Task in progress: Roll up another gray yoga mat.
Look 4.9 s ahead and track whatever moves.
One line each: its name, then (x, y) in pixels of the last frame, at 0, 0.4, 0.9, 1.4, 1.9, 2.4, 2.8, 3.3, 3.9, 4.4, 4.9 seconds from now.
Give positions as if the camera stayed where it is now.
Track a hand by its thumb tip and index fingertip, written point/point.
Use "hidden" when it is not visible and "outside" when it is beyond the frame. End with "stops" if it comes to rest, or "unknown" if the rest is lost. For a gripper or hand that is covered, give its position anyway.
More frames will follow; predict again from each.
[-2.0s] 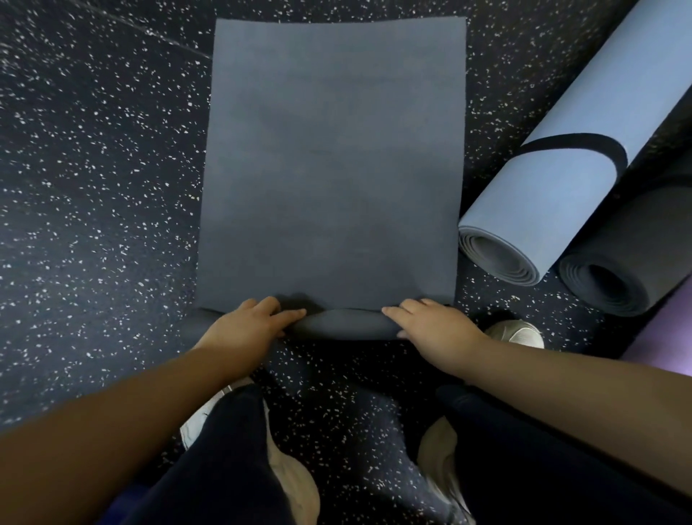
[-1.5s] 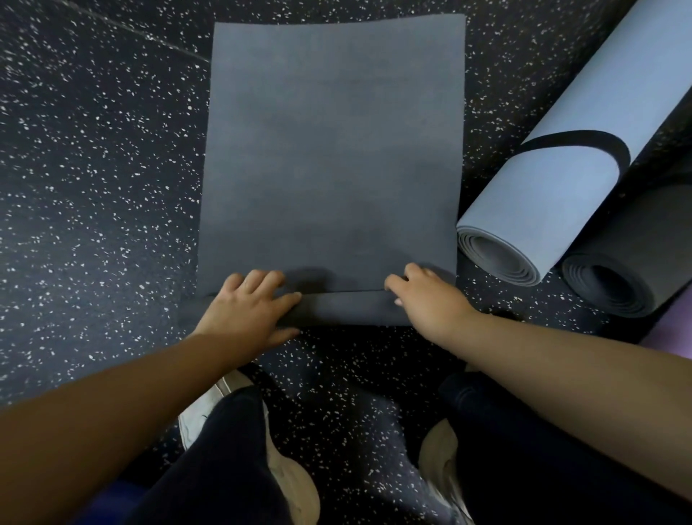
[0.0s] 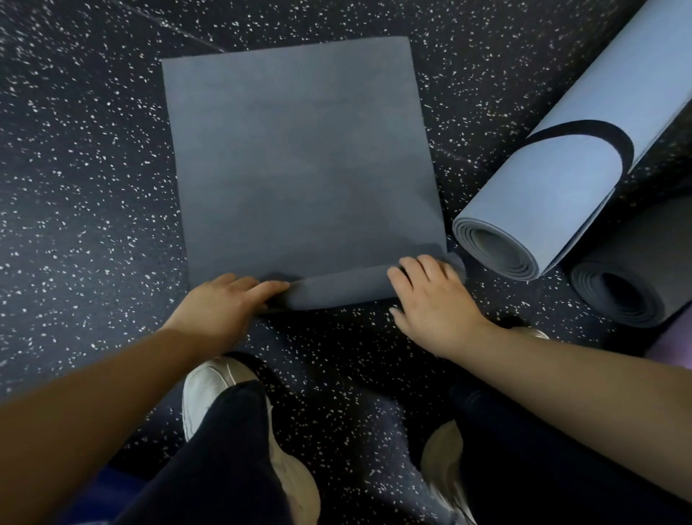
gray yoga mat: (308, 181) (306, 177) (304, 169) (303, 160) (307, 210) (312, 224) (312, 219) (312, 212) (309, 201) (307, 188) (309, 211)
left hand: (248, 319)/(280, 282) (259, 291)/(279, 260) (266, 309)/(280, 251) (258, 273)/(280, 231) (275, 307)/(294, 275) (301, 315)/(287, 277) (286, 320)/(293, 275) (282, 249)/(288, 217) (295, 289)/(302, 238) (298, 245)/(301, 173) (266, 267)/(291, 207)
right hand: (402, 317)/(404, 277) (415, 290)/(392, 247) (402, 246)/(392, 231) (404, 266)/(389, 215) (407, 308)/(406, 273) (398, 297)/(395, 266) (391, 258)/(393, 234) (400, 318)/(390, 265) (389, 263)/(375, 201) (410, 286)/(386, 231) (415, 288)/(391, 230)

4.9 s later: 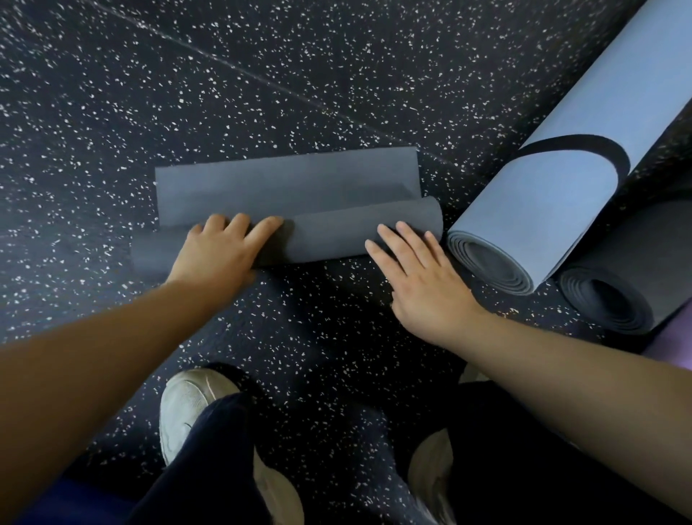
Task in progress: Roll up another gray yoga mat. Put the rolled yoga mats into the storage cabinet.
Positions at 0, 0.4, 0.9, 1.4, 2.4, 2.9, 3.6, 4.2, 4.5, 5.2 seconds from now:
gray yoga mat: (290, 219) (297, 298) (294, 283) (295, 261) (310, 211) (490, 211) hidden hidden outside outside
left hand: (246, 276)/(271, 214) (244, 361)/(280, 295) (282, 339)/(309, 275) (308, 296)/(315, 214) (311, 241)/(314, 165) (494, 290)/(541, 92) unknown
right hand: (400, 296)/(375, 238) (385, 343)/(376, 303) (382, 290)/(375, 268) (399, 299)/(388, 260) (429, 288)/(415, 238) (651, 228)/outside unknown

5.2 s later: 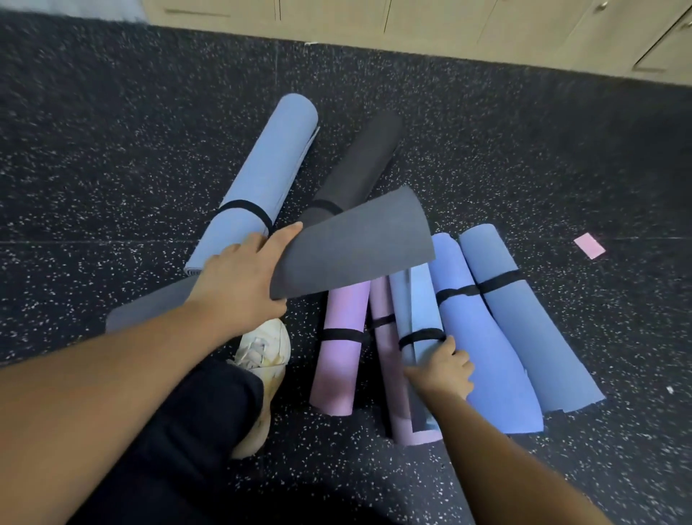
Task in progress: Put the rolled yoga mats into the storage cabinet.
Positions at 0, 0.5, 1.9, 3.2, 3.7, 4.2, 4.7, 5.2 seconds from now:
gray yoga mat: (281, 268) (185, 155) outside hidden hidden outside hidden hidden
small light blue yoga mat with black strap: (418, 330) (401, 228) outside hidden outside outside outside outside
left hand: (287, 294)/(295, 214) (200, 202)/(138, 31) outside unknown
right hand: (402, 360)/(453, 338) (384, 314)/(450, 251) outside unknown

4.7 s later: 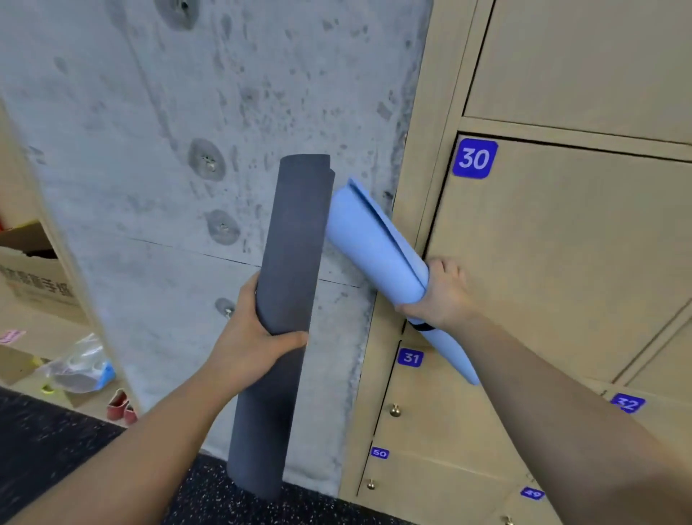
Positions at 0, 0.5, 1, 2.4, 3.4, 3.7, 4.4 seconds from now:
gray yoga mat: (281, 319) (325, 340) (471, 388) (435, 334) (435, 323) (440, 318) (447, 299)
small light blue yoga mat with black strap: (400, 279) (471, 393) outside (498, 341) (481, 322) (485, 319) (487, 300)
wooden locker door number 30: (557, 260) (591, 308) outside outside stops
left hand: (302, 333)/(265, 271) (338, 399)/(309, 305) (504, 492)/(480, 350) (473, 324)/(437, 294) (468, 315)/(450, 293) (466, 334)/(455, 308) (469, 347)/(459, 306)
right hand: (397, 306)/(425, 269) (436, 430)/(494, 372) outside (492, 315)/(525, 322) (474, 309)/(497, 300) (475, 325)/(499, 312) (486, 320)/(508, 305)

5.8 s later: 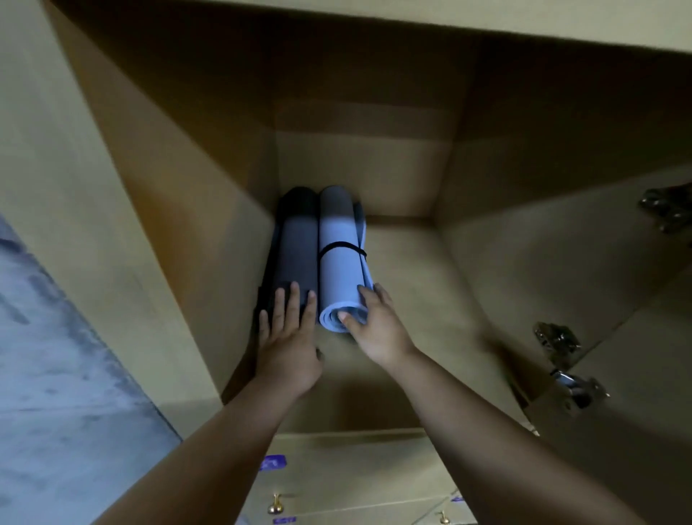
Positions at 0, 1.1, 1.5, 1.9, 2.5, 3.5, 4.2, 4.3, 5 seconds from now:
left hand: (315, 342)/(307, 285) (312, 503)/(321, 467) outside unknown
right hand: (341, 311)/(361, 284) (429, 480)/(436, 437) outside unknown

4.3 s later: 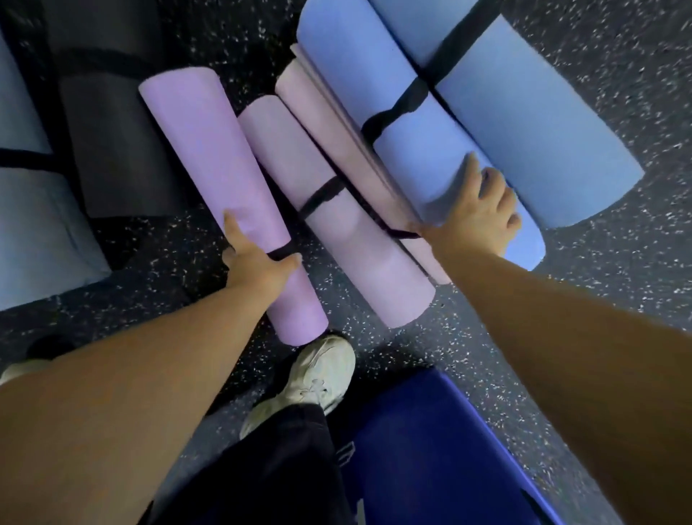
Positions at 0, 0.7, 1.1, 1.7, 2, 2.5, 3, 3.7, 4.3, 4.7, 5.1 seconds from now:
purple yoga mat with black strap: (238, 203) (78, 168) hidden hidden hidden hidden hidden hidden hidden hidden hidden
periwinkle blue yoga mat with black strap: (416, 135) (331, 172) hidden hidden hidden hidden hidden hidden hidden hidden hidden
left hand: (295, 255)/(229, 213) (191, 263)/(81, 166) unknown
right hand: (418, 223)/(476, 155) (333, 284)/(409, 230) unknown

